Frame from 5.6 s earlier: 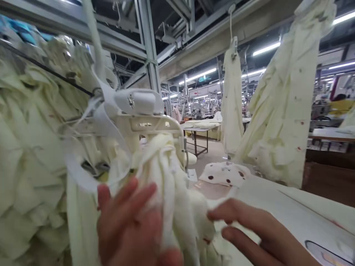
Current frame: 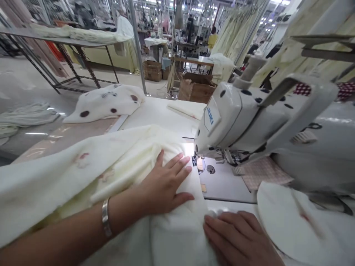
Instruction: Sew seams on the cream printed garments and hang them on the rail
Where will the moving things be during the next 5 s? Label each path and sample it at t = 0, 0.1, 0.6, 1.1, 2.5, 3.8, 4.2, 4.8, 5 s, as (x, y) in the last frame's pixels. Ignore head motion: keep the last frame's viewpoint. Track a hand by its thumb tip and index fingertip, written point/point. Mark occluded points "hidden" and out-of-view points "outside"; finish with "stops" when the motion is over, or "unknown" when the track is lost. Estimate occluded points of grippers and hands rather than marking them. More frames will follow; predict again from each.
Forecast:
cream printed garment: (130, 174) (130, 163) (132, 139) (115, 183) hidden (98, 201) (104, 196) (113, 187) (115, 185)
left hand: (194, 197)/(193, 171) (190, 178)/(192, 159) (188, 143)/(191, 132) (184, 167)/(182, 160) (128, 246)/(141, 225) (186, 168)/(187, 169) (201, 196)/(197, 172) (199, 186)/(197, 170) (202, 186)/(196, 181)
right hand: (217, 236)/(205, 228) (207, 213)/(196, 205) (199, 173)/(192, 169) (206, 229)/(210, 216) unknown

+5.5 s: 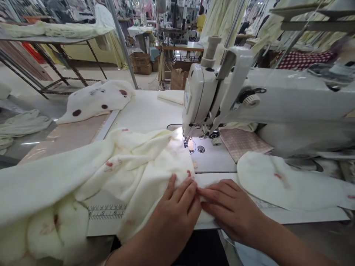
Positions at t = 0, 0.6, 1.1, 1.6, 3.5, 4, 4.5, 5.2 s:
cream printed garment: (122, 174) (112, 170) (115, 162) (126, 130) hidden outside (100, 193) (95, 182)
left hand: (199, 209)/(202, 198) (194, 213)/(200, 187) (187, 186)/(191, 166) (178, 142)/(180, 136) (136, 187)/(143, 176) (156, 157)/(157, 156) (174, 149)/(174, 150) (185, 180)/(184, 160)
right hand: (214, 208)/(202, 206) (209, 210)/(202, 206) (202, 182)/(193, 182) (193, 155)/(186, 152) unknown

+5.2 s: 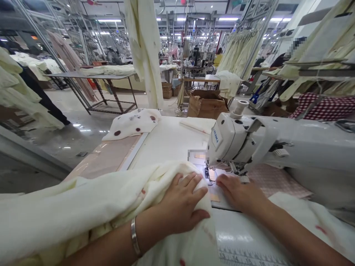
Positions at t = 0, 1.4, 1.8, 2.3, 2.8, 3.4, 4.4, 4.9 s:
cream printed garment: (128, 199) (150, 178) (147, 175) (140, 175) (138, 174) (138, 173) (142, 168) (142, 166)
left hand: (208, 214)/(207, 190) (204, 170)/(199, 172) (200, 165)/(200, 152) (190, 207)/(205, 194) (187, 190)/(193, 193) (197, 200)/(196, 200) (204, 185)/(207, 167) (206, 185)/(203, 189)
right hand: (218, 183)/(219, 183) (224, 177)/(222, 178) (219, 187)/(224, 194) (217, 188)/(221, 193) (205, 211)/(201, 196) (206, 200)/(203, 201) (211, 192)/(213, 195) (214, 192)/(212, 196)

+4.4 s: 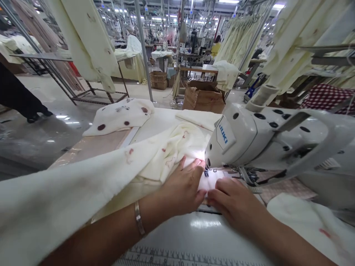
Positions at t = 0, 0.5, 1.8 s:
cream printed garment: (130, 170) (130, 168) (136, 163)
left hand: (204, 188)/(207, 168) (207, 189)/(203, 192) (201, 170)/(198, 167)
right hand: (212, 195)/(213, 198) (215, 196)/(212, 200) (222, 178)/(219, 174)

